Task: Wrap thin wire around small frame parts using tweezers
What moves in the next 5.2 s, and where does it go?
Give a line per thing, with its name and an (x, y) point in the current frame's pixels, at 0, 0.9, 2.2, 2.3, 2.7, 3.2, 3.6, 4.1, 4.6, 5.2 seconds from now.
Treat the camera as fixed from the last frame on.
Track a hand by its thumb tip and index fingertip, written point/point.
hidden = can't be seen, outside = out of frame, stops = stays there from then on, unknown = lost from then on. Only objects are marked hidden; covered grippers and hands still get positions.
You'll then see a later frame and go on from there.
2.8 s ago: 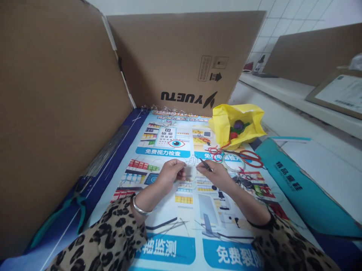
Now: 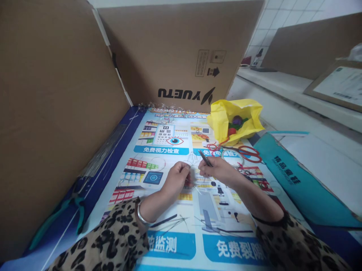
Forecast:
left hand: (191, 167)/(189, 170) (185, 162)/(185, 167) (189, 164)/(189, 167) (189, 164)/(189, 167) (188, 166)/(188, 168) (189, 166)/(189, 169) (189, 166)/(188, 167) (184, 171)/(184, 166) stops
right hand: (203, 169)/(201, 170) (199, 173)/(199, 173) (195, 170)/(197, 172) (195, 170)/(197, 172) (195, 170)/(197, 171) (195, 170)/(198, 170) (195, 171)/(199, 171) (196, 168)/(199, 169) (197, 168)/(200, 169) (196, 170)/(198, 174)

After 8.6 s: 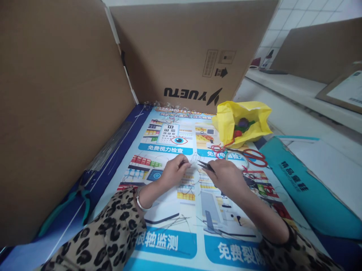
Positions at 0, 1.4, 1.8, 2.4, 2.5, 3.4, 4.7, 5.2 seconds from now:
black tweezers: (206, 166) (200, 171) (201, 170) (200, 171) (200, 171) (201, 171) (200, 170) (204, 168)
right hand: (206, 169)/(209, 171) (211, 172)/(209, 174) (212, 171)/(210, 173) (211, 173)/(210, 174) (210, 173)/(210, 174) (212, 173)/(210, 175) (211, 172)/(209, 173) (212, 169)/(209, 168)

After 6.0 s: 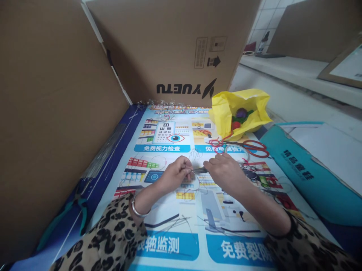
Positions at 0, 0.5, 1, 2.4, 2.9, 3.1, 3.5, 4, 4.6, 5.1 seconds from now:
black tweezers: (200, 170) (198, 170) (198, 170) (199, 176) (198, 178) (199, 177) (198, 175) (198, 174) (197, 173) (201, 168)
small frame with thin wire: (192, 169) (191, 169) (190, 169) (194, 174) (194, 176) (194, 176) (192, 175) (191, 173) (190, 171) (187, 162)
left hand: (191, 169)/(190, 168) (191, 167)/(188, 167) (190, 168)/(188, 167) (195, 175)/(193, 173) (193, 178)/(193, 175) (193, 177)/(192, 175) (192, 174)/(191, 175) (189, 172)/(191, 175) (190, 168)/(188, 172) (184, 163)/(186, 160)
right hand: (210, 166)/(210, 170) (210, 169)/(210, 171) (210, 171)/(208, 172) (205, 169)/(205, 172) (206, 172)/(205, 176) (207, 173)/(206, 176) (208, 173)/(207, 175) (209, 172)/(207, 174) (209, 172)/(208, 174) (210, 168)/(206, 166)

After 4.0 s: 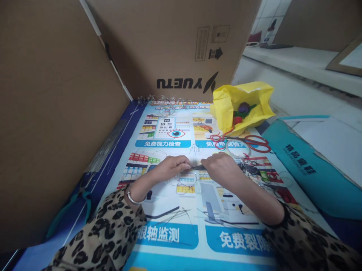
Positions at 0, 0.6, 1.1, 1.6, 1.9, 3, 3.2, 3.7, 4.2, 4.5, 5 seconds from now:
black tweezers: (199, 168) (198, 168) (202, 163) (194, 177) (191, 182) (189, 161) (190, 160) (190, 162) (190, 165) (192, 156) (206, 154)
small frame with thin wire: (191, 167) (191, 165) (188, 157) (190, 167) (188, 170) (183, 164) (183, 164) (183, 164) (183, 164) (182, 157) (195, 161)
left hand: (189, 166)/(192, 169) (190, 162)/(189, 166) (185, 157)/(186, 154) (185, 175)/(192, 164) (185, 176)/(189, 162) (179, 162)/(179, 165) (181, 162)/(180, 166) (180, 165)/(180, 169) (177, 167)/(184, 168) (175, 161)/(180, 161) (188, 173)/(194, 163)
right hand: (209, 167)/(208, 168) (209, 167)/(208, 168) (211, 162)/(206, 160) (200, 173)/(192, 169) (197, 176)/(192, 172) (183, 165)/(187, 167) (184, 164)/(184, 163) (185, 165)/(185, 166) (188, 167)/(185, 169) (187, 160)/(186, 159) (199, 154)/(198, 154)

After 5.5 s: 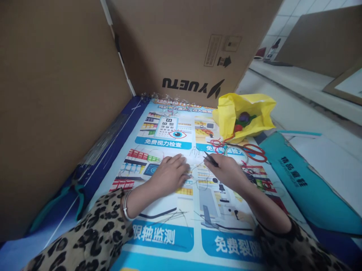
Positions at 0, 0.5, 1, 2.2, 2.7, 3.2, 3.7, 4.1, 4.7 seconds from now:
black tweezers: (212, 160) (203, 165) (200, 166) (195, 165) stops
small frame with thin wire: (197, 166) (193, 169) stops
left hand: (188, 177)/(190, 169) (187, 175)/(191, 171) (183, 176)/(187, 177) (185, 172)/(188, 170) (188, 174)/(186, 172) stops
right hand: (208, 161)/(210, 165) (201, 167)/(198, 163) (200, 168)/(196, 164) (195, 168)/(191, 166) (198, 169)/(191, 165) stops

